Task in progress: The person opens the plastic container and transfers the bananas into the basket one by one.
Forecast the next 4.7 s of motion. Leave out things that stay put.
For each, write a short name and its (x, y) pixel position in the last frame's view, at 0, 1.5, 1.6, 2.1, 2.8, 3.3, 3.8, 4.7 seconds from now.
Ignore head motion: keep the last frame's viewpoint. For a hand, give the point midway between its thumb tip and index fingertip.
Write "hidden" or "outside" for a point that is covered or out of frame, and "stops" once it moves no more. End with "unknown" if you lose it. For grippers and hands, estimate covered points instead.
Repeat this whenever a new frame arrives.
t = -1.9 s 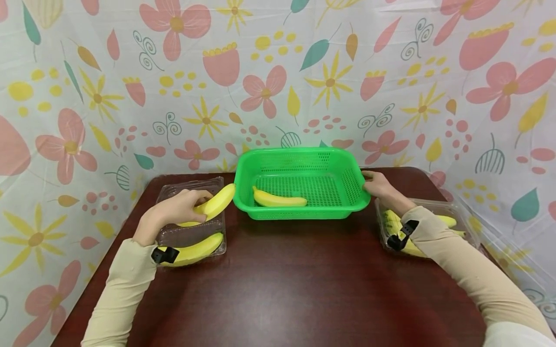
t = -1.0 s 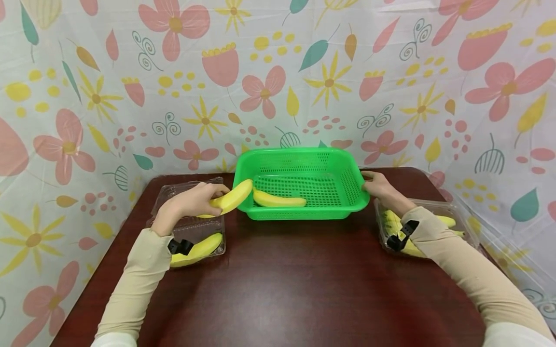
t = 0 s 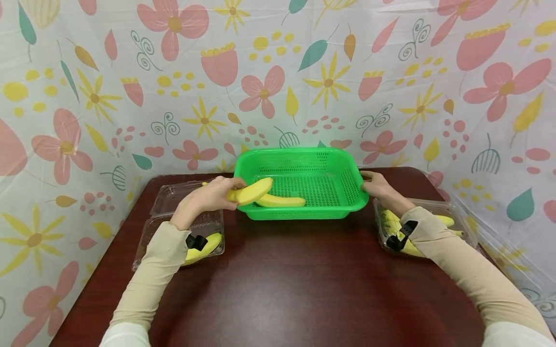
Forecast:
yellow banana: (245, 196) (268, 192) (268, 192) (275, 197) (275, 201) (279, 192) stops
left hand: (252, 197) (276, 194) (277, 194) (284, 197) (283, 201) (283, 198) (278, 197) (261, 195)

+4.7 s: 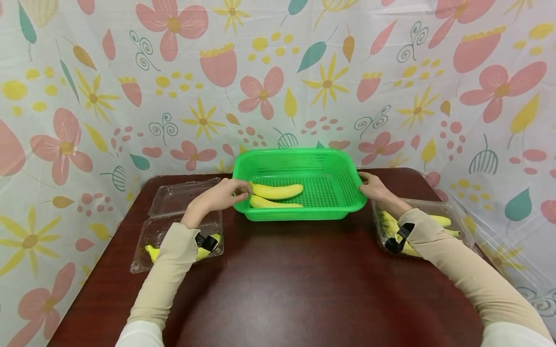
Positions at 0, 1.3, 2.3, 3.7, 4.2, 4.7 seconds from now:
yellow banana: (198, 254) (198, 254) (187, 255) (185, 242) (186, 236) (188, 229)
left hand: (260, 196) (217, 235) (201, 253) (201, 243) (203, 235) (206, 225)

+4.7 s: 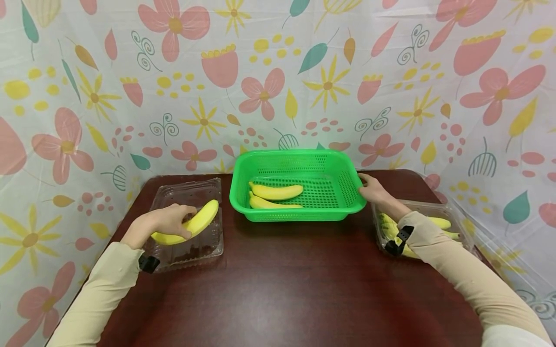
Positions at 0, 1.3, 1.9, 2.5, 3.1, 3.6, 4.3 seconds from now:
yellow banana: (189, 229) (203, 214) (216, 207) (228, 203) (239, 201) (244, 200) (259, 196)
left hand: (206, 225) (213, 219) (224, 212) (235, 206) (247, 204) (251, 201) (266, 197)

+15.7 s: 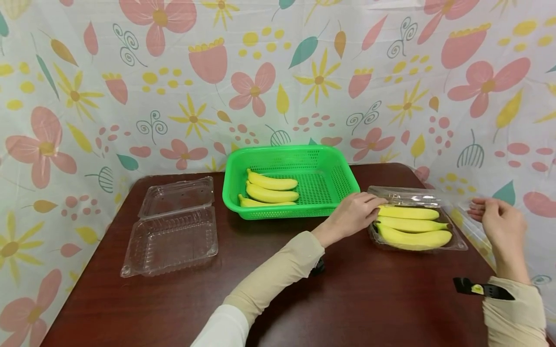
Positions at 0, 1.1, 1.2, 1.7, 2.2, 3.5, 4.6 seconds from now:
clear plastic clamshell container: (416, 216) (415, 212) (415, 212) (413, 209) (407, 208) stops
left hand: (393, 206) (389, 190) (389, 189) (384, 196) (374, 205) (333, 189) (248, 170)
right hand: (487, 200) (483, 183) (481, 181) (475, 172) (452, 176) (417, 202) (417, 220)

